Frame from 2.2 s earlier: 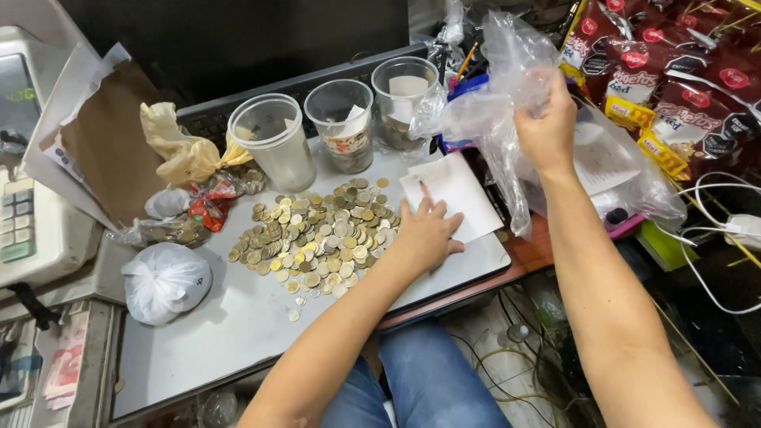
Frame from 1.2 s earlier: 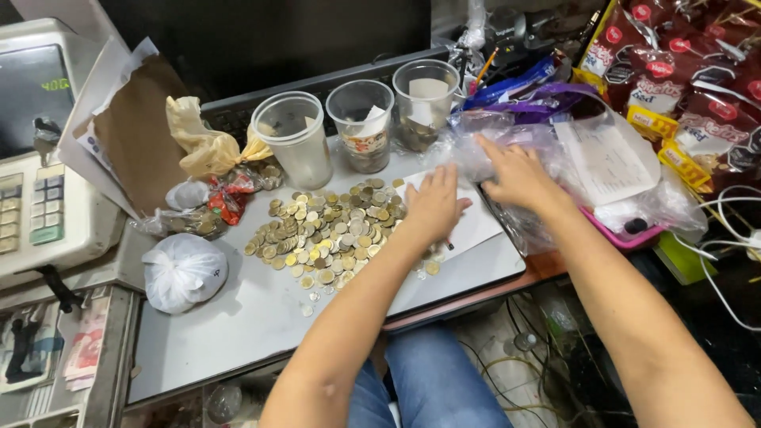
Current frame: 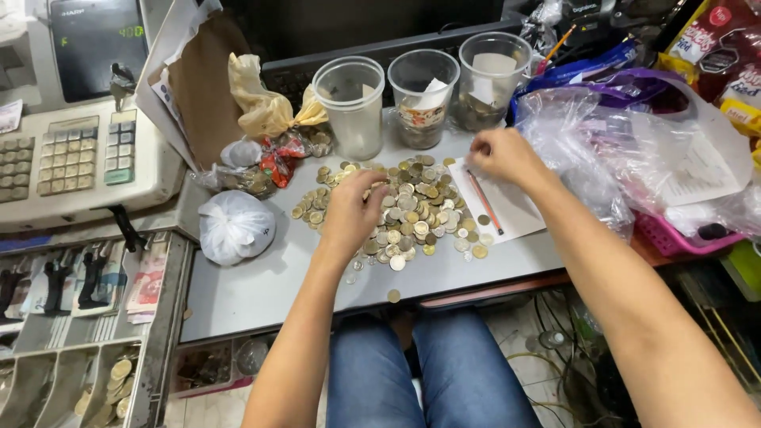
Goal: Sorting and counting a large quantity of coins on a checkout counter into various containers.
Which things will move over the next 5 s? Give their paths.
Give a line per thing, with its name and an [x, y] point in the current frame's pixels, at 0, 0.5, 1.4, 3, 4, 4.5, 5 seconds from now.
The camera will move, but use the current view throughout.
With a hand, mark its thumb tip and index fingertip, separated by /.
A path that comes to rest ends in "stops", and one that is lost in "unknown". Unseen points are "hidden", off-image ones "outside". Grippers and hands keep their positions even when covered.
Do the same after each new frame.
clear plastic cup with a small label: [352, 101] [352, 101] [352, 101] [329, 93] [369, 363] [384, 352] [400, 340]
pile of gold and silver coins: [392, 212] [380, 202] [382, 202] stops
left hand: [386, 188]/[389, 178] [418, 294]/[408, 236] [423, 272]/[421, 246] [299, 200]/[302, 193] [368, 387]/[336, 321] [405, 380]/[359, 324] [420, 370]/[371, 319]
right hand: [474, 158]/[472, 153] [458, 237]/[450, 215] [435, 260]/[425, 245] [351, 89]/[347, 87] [393, 319]/[391, 264] [437, 304]/[428, 282] [422, 303]/[415, 264]

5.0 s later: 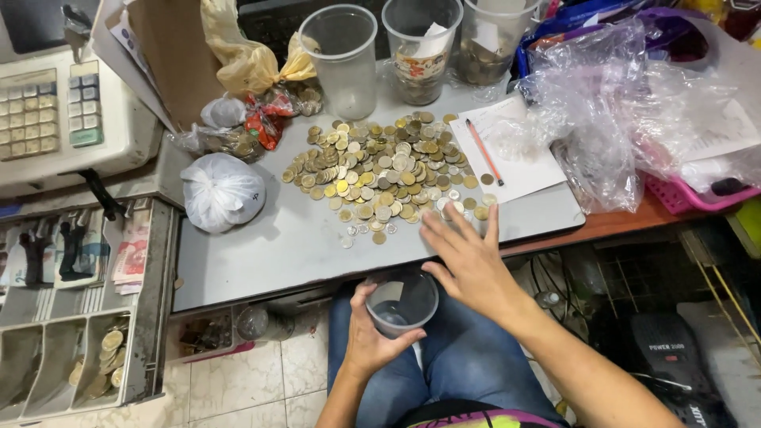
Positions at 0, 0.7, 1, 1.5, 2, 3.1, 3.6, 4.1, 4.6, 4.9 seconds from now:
right hand: [423, 269]/[416, 229] [428, 310]/[421, 263] [432, 280]/[438, 228] [423, 292]/[433, 243] [419, 256]/[431, 206] [418, 294]/[417, 247] [402, 278]/[392, 252] [392, 278]/[385, 238] [392, 282]/[387, 243] [395, 297]/[384, 256]

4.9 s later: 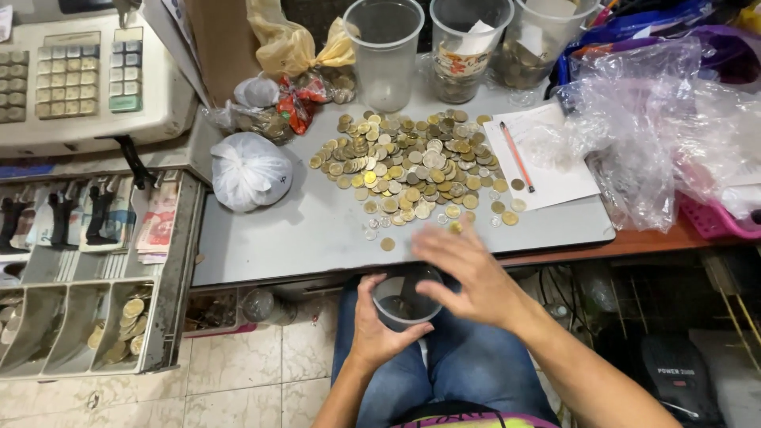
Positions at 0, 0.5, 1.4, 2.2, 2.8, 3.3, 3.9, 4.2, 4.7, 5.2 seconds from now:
left hand: [429, 328]/[383, 277] [427, 327]/[380, 276] [420, 328]/[358, 270] [418, 322]/[371, 265] stops
right hand: [416, 293]/[409, 250] [405, 272]/[398, 219] [409, 258]/[411, 220] [400, 297]/[398, 261] [389, 257]/[380, 223] [373, 251]/[368, 209] [393, 266]/[382, 226] [383, 277]/[378, 241] [374, 256]/[366, 214] [402, 279]/[386, 259]

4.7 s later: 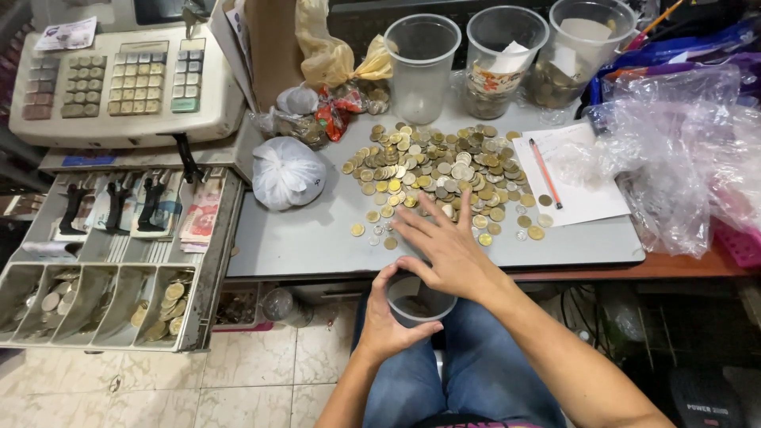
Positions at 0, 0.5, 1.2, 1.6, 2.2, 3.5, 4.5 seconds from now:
right hand: [399, 260]/[394, 219] [425, 285]/[411, 264] [398, 254]/[394, 216] [422, 259]/[416, 229] [398, 250]/[388, 221] [406, 246]/[387, 220] [409, 245]/[399, 223]

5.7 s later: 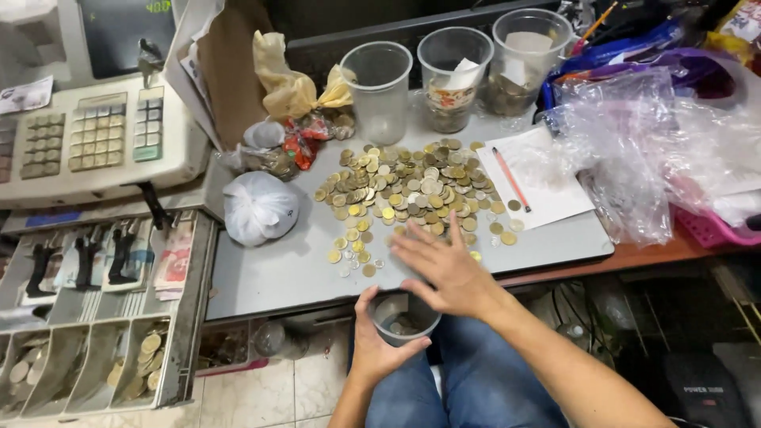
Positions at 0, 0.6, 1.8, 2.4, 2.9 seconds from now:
right hand: [401, 284]/[389, 249] [409, 292]/[401, 262] [402, 263]/[397, 238] [383, 271]/[366, 242] [399, 285]/[389, 258]

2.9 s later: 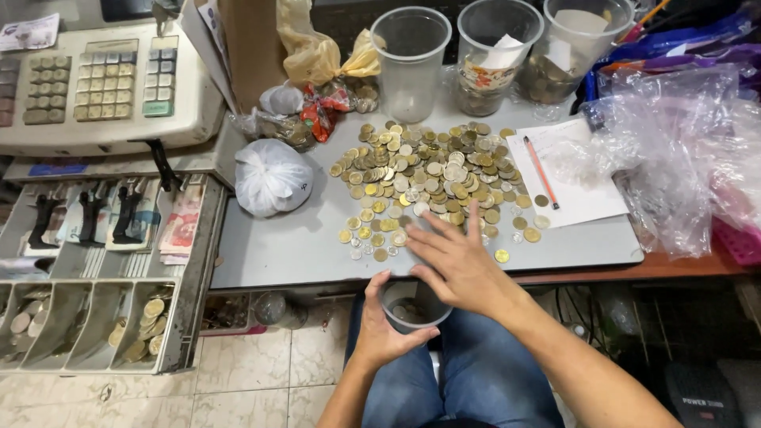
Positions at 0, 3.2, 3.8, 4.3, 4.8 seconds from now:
clear plastic cup with a small label: [415, 304] [407, 286] [410, 281] [408, 280] [412, 287]
left hand: [434, 334]/[387, 275] [415, 264]/[408, 252] [398, 268]/[396, 264] [410, 267]/[394, 259] [409, 292]/[389, 257]
right hand: [411, 272]/[403, 243] [446, 245]/[427, 230] [443, 243]/[424, 231] [439, 241]/[423, 229] [447, 241]/[424, 231]

